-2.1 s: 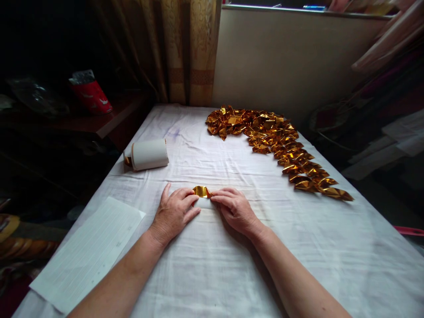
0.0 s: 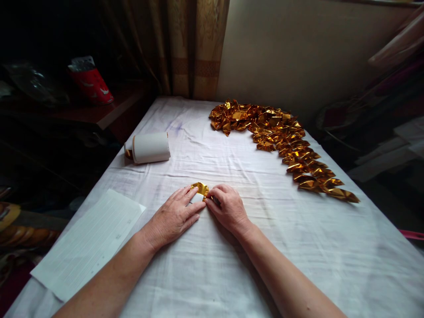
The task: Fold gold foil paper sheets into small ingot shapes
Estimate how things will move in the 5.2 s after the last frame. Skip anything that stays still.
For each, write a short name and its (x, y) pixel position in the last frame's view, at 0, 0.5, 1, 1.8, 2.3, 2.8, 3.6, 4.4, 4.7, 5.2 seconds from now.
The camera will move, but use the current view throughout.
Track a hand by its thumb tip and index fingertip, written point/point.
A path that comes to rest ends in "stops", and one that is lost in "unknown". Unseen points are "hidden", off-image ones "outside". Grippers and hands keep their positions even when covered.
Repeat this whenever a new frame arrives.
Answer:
left hand: (196, 215)/(205, 204) (193, 214)/(199, 210) (184, 200)/(189, 192) (189, 200)/(191, 194) (191, 201)/(193, 198) (192, 199)/(193, 200) (193, 196)/(193, 196) (192, 196)/(192, 197) (198, 202)/(201, 194) (189, 216)/(195, 197)
right hand: (207, 199)/(207, 200) (210, 197)/(206, 199) (206, 206)/(203, 203) (203, 206)/(204, 201) (206, 200)/(205, 201) (211, 194)/(211, 199) (212, 192)/(213, 196) (208, 216)/(206, 193) stops

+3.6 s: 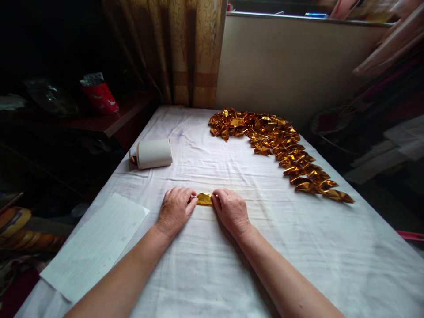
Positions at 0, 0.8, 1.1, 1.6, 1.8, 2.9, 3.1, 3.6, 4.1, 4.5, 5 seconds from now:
gold foil paper ingot: (205, 199) (204, 199) (207, 200) (205, 199) (207, 200) (206, 200) (207, 200) (208, 195) (212, 175) (210, 174) (206, 172)
left hand: (195, 199)/(195, 199) (194, 199)/(194, 200) (200, 204)/(203, 197) (192, 218)/(196, 200) (193, 216)/(196, 199) (194, 209)/(198, 200) (196, 204)/(198, 201) (198, 197)/(196, 198) (199, 178)/(200, 178) (199, 174)/(198, 176) (196, 174)/(195, 174)
right hand: (213, 195)/(214, 199) (210, 218)/(207, 196) (212, 217)/(210, 196) (211, 218)/(211, 196) (213, 214)/(215, 193) (214, 222)/(210, 202) (217, 214)/(213, 200) (217, 196)/(214, 194) (220, 174)/(214, 173) (220, 174)/(216, 175) (217, 175)/(213, 178)

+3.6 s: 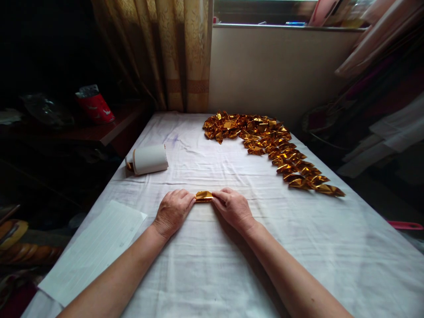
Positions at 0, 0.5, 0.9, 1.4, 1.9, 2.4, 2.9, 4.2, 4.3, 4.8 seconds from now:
gold foil paper ingot: (203, 196) (206, 177) (205, 177) (201, 176) (205, 176) (219, 170) (256, 157) stops
left hand: (194, 199)/(193, 200) (195, 181)/(196, 181) (194, 177)/(194, 179) (192, 177)/(191, 178) (195, 178)/(195, 179) (201, 179)/(199, 183) (196, 179)/(197, 182) (152, 166)/(147, 157) (154, 165)/(146, 155) (158, 163)/(152, 152)
right hand: (213, 198)/(210, 196) (215, 175)/(210, 175) (215, 175)/(212, 177) (212, 176)/(209, 180) (213, 175)/(210, 179) (229, 170)/(228, 171) (268, 160)/(268, 160) (248, 179)/(244, 176) stops

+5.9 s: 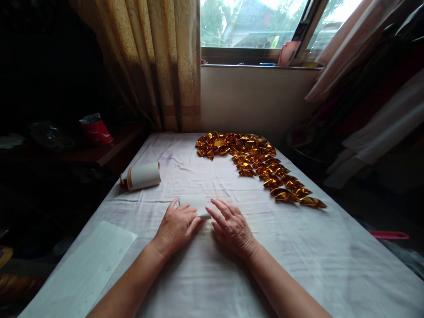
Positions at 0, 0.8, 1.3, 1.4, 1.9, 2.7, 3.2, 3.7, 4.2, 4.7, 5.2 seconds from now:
left hand: (198, 218)/(201, 218) (191, 206)/(194, 204) (191, 207)/(191, 203) (191, 207)/(191, 203) (194, 204)/(193, 204) (192, 202)/(191, 205) (190, 202)/(190, 204) (190, 202)/(190, 202) (192, 207)/(190, 206) (196, 216)/(192, 207) (194, 218)/(193, 207)
right hand: (216, 219)/(207, 208) (208, 206)/(207, 200) (209, 205)/(208, 204) (209, 205)/(208, 204) (207, 196)/(210, 204) (208, 200)/(209, 205) (207, 199)/(208, 205) (208, 199)/(209, 204) (207, 204)/(204, 210) (200, 212)/(203, 209) (209, 214)/(202, 210)

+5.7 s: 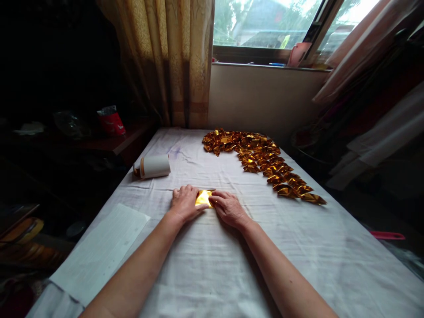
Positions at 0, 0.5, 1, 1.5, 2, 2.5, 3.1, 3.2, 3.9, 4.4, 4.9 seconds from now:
left hand: (206, 204)/(199, 196) (195, 205)/(199, 194) (189, 204)/(198, 196) (202, 211)/(204, 207) (203, 206)/(204, 204) (202, 206)/(202, 202) (199, 201)/(198, 202) (198, 201)/(197, 202) (197, 202)/(195, 203) (197, 202)/(194, 203) (201, 203)/(202, 203)
right hand: (214, 203)/(208, 200) (212, 203)/(207, 200) (213, 203)/(208, 200) (213, 205)/(207, 201) (212, 209)/(209, 201) (211, 205)/(208, 200) (216, 202)/(213, 205) (216, 201)/(213, 205) (215, 200)/(217, 205) stops

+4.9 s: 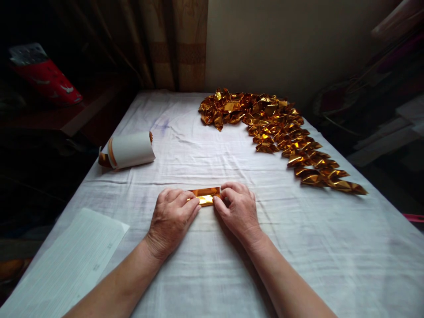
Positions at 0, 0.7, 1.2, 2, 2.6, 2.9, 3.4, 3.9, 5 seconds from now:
left hand: (198, 204)/(199, 203) (199, 205)/(199, 203) (197, 202)/(197, 199) (197, 206)/(197, 203) (197, 206)/(197, 204) (196, 201)/(196, 201) (195, 192)/(191, 196) stops
right hand: (217, 196)/(220, 202) (215, 198)/(214, 197) (215, 199)/(214, 197) (215, 203)/(214, 201) (216, 204)/(214, 201) (215, 198)/(217, 198) (213, 191)/(218, 196) (212, 189)/(220, 197) (206, 199)/(202, 188)

